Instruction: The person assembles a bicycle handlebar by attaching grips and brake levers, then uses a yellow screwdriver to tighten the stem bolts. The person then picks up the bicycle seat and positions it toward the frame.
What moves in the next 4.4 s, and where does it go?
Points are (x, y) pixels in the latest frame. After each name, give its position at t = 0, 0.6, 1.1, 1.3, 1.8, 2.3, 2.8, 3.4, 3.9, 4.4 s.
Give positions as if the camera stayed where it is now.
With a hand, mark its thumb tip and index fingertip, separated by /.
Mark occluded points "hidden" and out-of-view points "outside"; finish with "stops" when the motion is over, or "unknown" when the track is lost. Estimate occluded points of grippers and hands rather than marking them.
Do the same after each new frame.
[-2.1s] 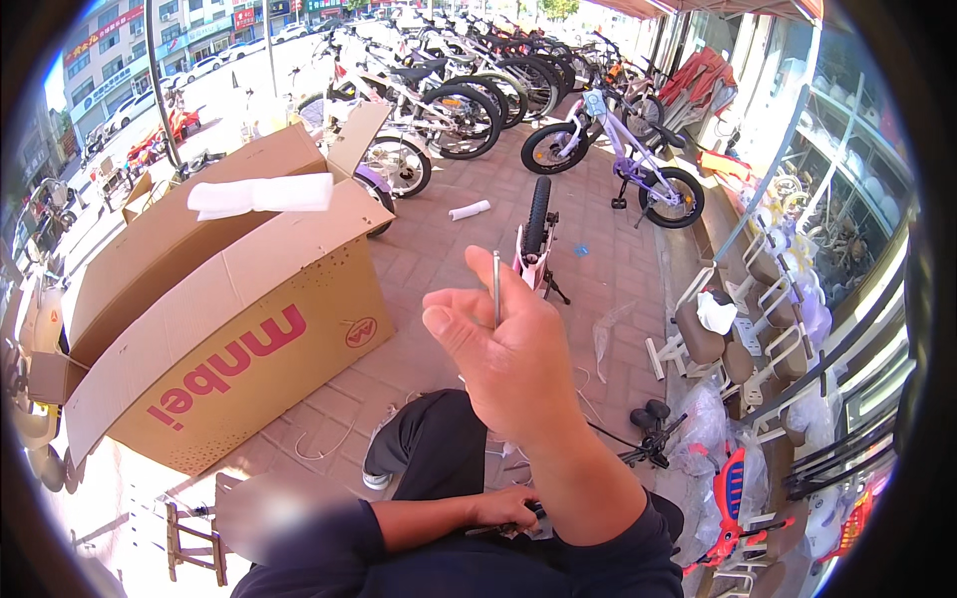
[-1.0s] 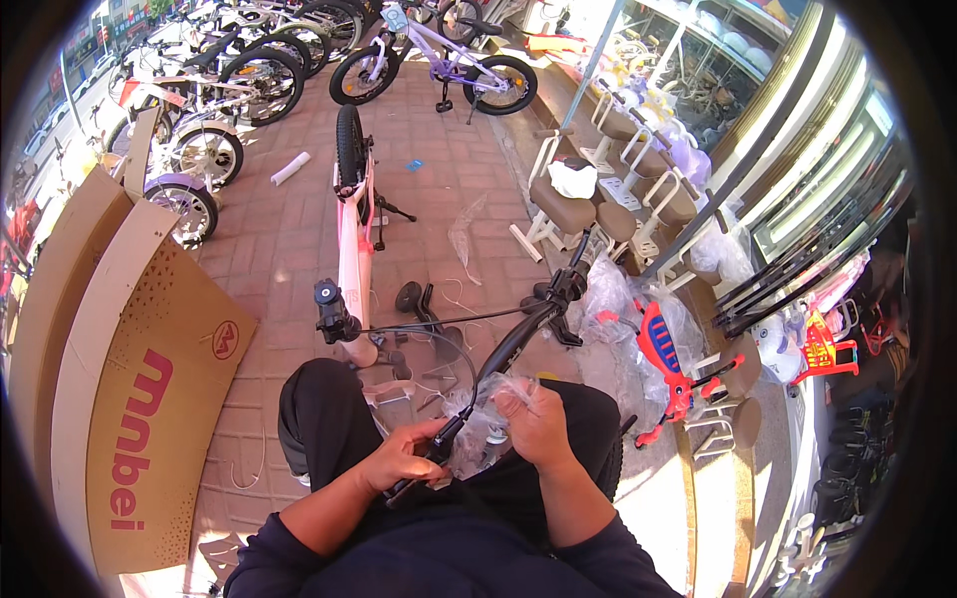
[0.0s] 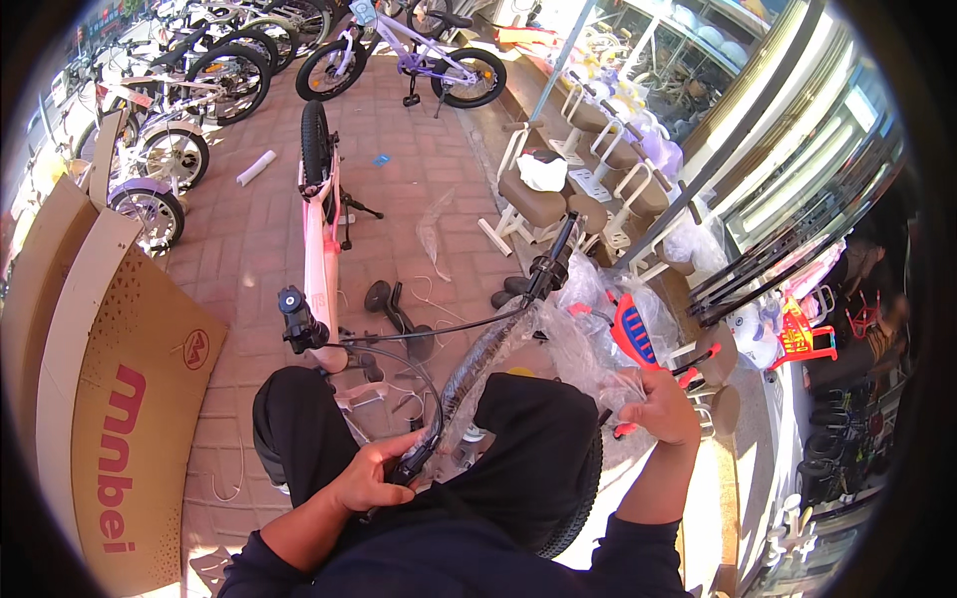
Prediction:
black bicycle handlebar: (478, 359) (474, 371) (438, 351) (469, 368) (468, 383) (468, 415) (400, 369) (373, 371) (347, 328) (296, 354)
yellow T-handle hex screwdriver: hidden hidden hidden hidden hidden (546, 367) hidden hidden (451, 253) (391, 232)
clear plastic wrap: (565, 347) (479, 380) (467, 433) (472, 478) (722, 386) hidden hidden hidden hidden hidden
left hand: (411, 496)/(435, 435) (411, 503)/(430, 440) (418, 491)/(423, 429) (418, 494)/(419, 426) (405, 494)/(444, 446) (306, 508)/(405, 500) (316, 396)/(316, 349) (325, 397)/(334, 383) (278, 372)/(278, 353) (234, 303)/(285, 291)
right hand: (629, 383)/(630, 364) (511, 348)/(525, 344) (452, 485)/(457, 479) (513, 543)/(513, 535) (732, 415)/(740, 408) (485, 407)/(479, 391) (432, 406)/(431, 373) (416, 387)/(410, 358) (403, 337)/(389, 310) (320, 304)/(286, 289)

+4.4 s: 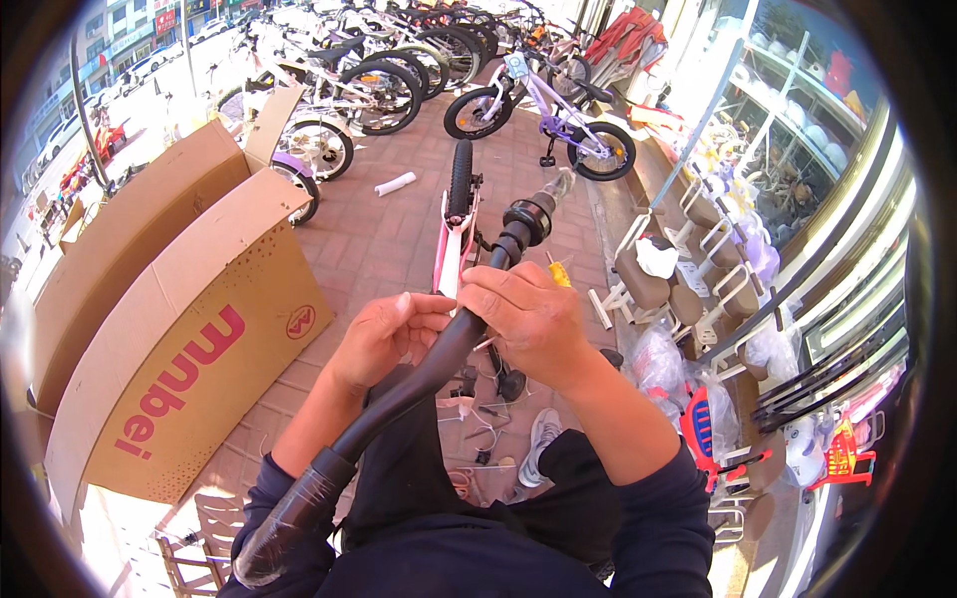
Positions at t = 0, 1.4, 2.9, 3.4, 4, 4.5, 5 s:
black bicycle handlebar: (453, 347) (456, 321) (445, 347) (444, 344) (451, 343) stops
yellow T-handle hex screwdriver: (559, 275) (492, 396) (582, 347) (583, 336) stops
left hand: (405, 291)/(447, 297) (391, 292)/(401, 290) (385, 359)/(391, 334) (416, 357)/(417, 311) (442, 366)/(448, 327) (432, 377)/(404, 305) (456, 357)/(443, 307)
right hand: (483, 314)/(467, 293) (540, 360)/(516, 336) (493, 357)/(502, 337) (505, 335)/(504, 329) (510, 340)/(506, 322) (514, 346)/(511, 324) (514, 338)/(509, 318)

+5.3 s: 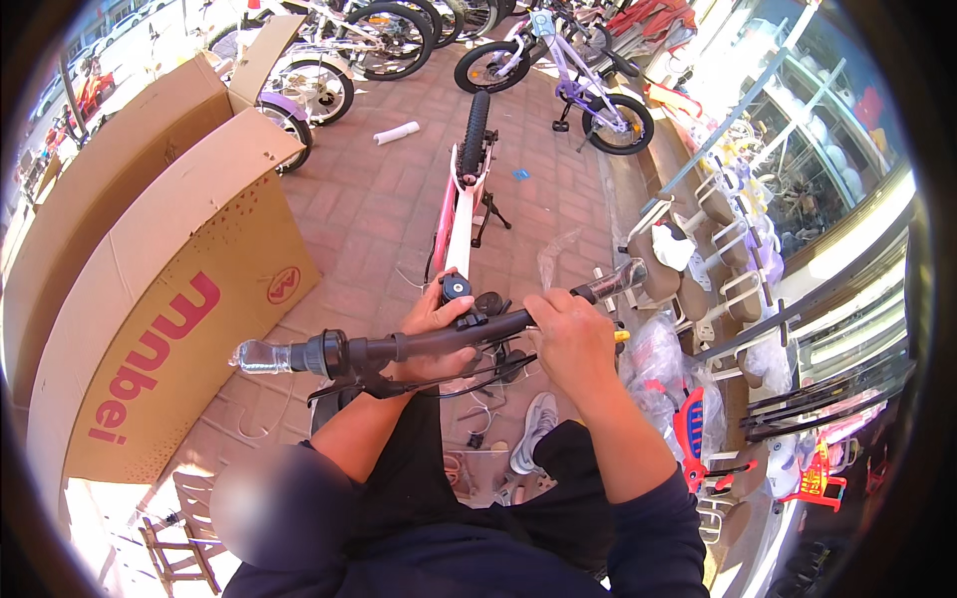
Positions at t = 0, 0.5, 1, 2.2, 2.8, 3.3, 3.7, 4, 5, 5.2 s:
black bicycle handlebar: (471, 335) (485, 334) (480, 335) (475, 337) (475, 349) (472, 356) (479, 340) stops
black stem faceplate with bolts: hidden hidden hidden hidden hidden hidden (453, 464) (497, 411) (484, 334) (482, 333)
left hand: (473, 352)/(473, 296) (480, 350)/(484, 302) (474, 351)/(482, 303) (468, 359)/(474, 300) (461, 377)/(467, 308) (459, 378)/(456, 312) (471, 358)/(479, 306) (469, 357)/(475, 301) stops
right hand: (538, 327)/(533, 305) (542, 326)/(542, 306) (536, 339)/(541, 313) (537, 388)/(547, 370) (476, 461)/(479, 459) (439, 461)/(443, 461) (458, 481)/(456, 462) (500, 438)/(506, 412) (491, 356)/(502, 322) (493, 353)/(501, 322)

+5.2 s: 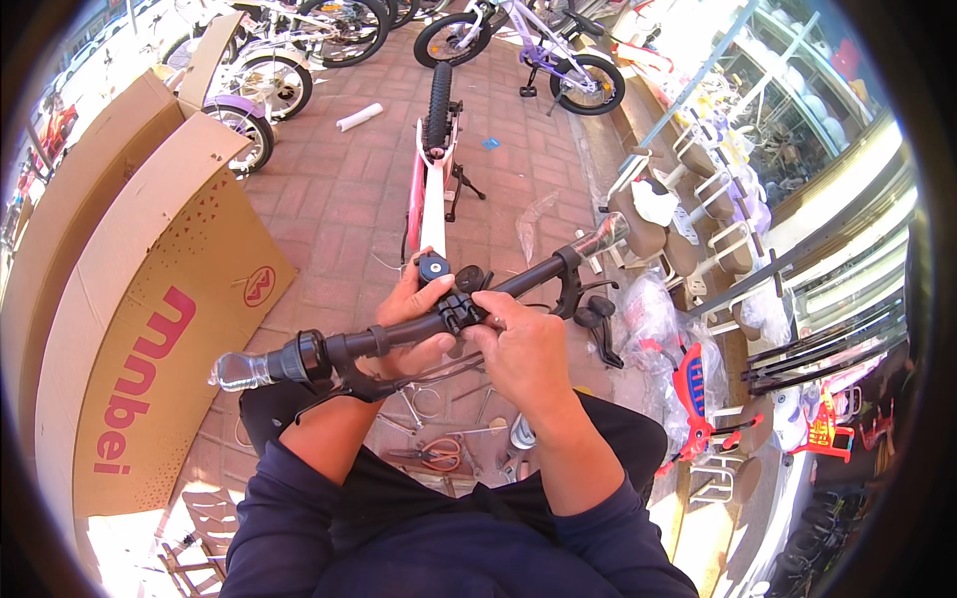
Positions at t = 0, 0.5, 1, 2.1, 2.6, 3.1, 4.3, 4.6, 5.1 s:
yellow T-handle hex screwdriver: hidden hidden (472, 465) (535, 429) (538, 427) (554, 423) (533, 430) (537, 424) (544, 414)
left hand: (448, 344)/(447, 274) (464, 343)/(455, 276) (459, 342)/(456, 279) (465, 340)/(458, 278) (466, 342)/(460, 278) (470, 345)/(465, 280) (461, 340)/(455, 278) stops
right hand: (471, 331)/(476, 296) (470, 328)/(476, 297) (494, 414)/(491, 436) (493, 366)/(510, 372) (492, 352)/(505, 369) (490, 350)/(504, 368) (515, 460)/(517, 409) (523, 441)/(532, 398) (542, 423)/(547, 394)

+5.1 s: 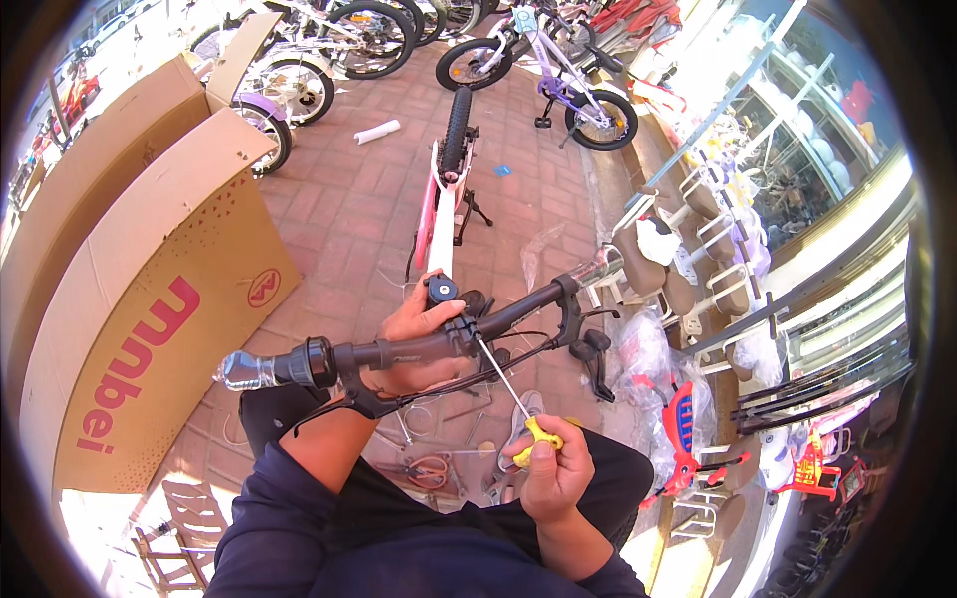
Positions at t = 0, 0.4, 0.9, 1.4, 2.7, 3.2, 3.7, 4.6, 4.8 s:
black bicycle handlebar: (461, 336) (461, 337) (461, 338) (460, 337) (406, 306) (410, 308) (407, 303) (436, 330) (433, 332)
yellow T-handle hex screwdriver: (537, 438) (526, 458) (507, 461) (505, 460) (435, 422) (431, 440) (429, 426) (520, 452) (512, 449)
black stem faceplate with bolts: (464, 335) (464, 335) (464, 336) (462, 337) hidden hidden hidden (437, 331) (435, 333)
left hand: (461, 363)/(462, 302) (459, 363)/(461, 302) (459, 363)/(462, 300) (458, 364)/(460, 302) (391, 324)/(388, 271) (392, 329)/(391, 274) (387, 323)/(388, 272) (434, 352)/(435, 295) (436, 355)/(438, 299)
right hand: (535, 446)/(541, 419) (522, 465)/(526, 437) (492, 474)/(503, 441) (505, 478)/(508, 431) (420, 446)/(436, 415) (432, 456)/(442, 422) (423, 429)/(437, 400) (513, 455)/(515, 430) (509, 452)/(508, 428)

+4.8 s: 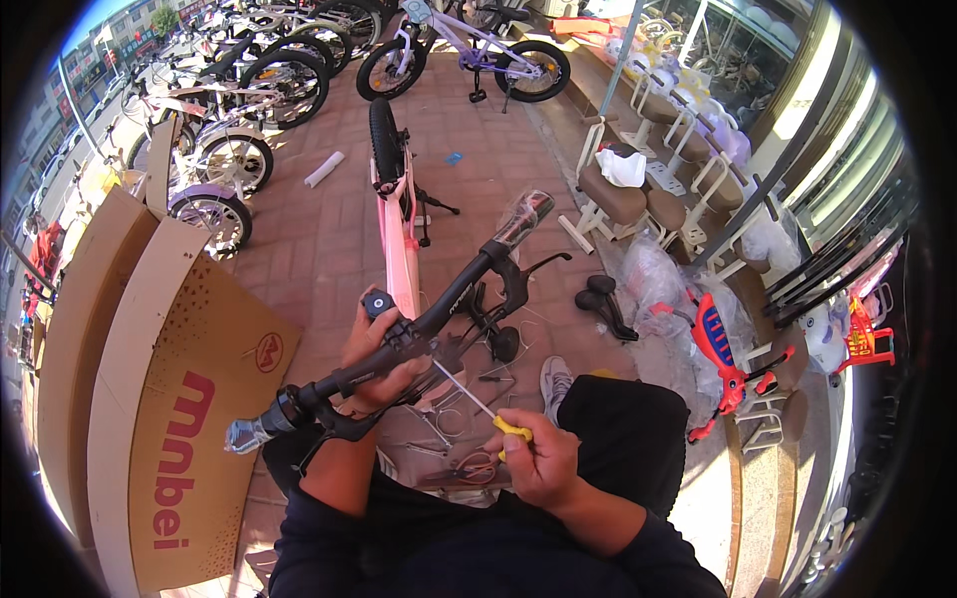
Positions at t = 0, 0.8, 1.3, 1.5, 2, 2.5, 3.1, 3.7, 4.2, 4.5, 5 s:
yellow T-handle hex screwdriver: (511, 431) (503, 427) (498, 428) (491, 435) (485, 439) (505, 419) (495, 433) (489, 437) (488, 436) (505, 417) (507, 471)
right hand: (508, 435)/(502, 411) (486, 439)/(487, 408) (493, 446)/(488, 402) (493, 446)/(501, 401) (483, 451)/(491, 408) (488, 441)/(501, 401) (493, 452)/(497, 407) (481, 446)/(487, 407) (483, 459)/(490, 421) (498, 425)/(498, 405) (496, 456)/(486, 449)

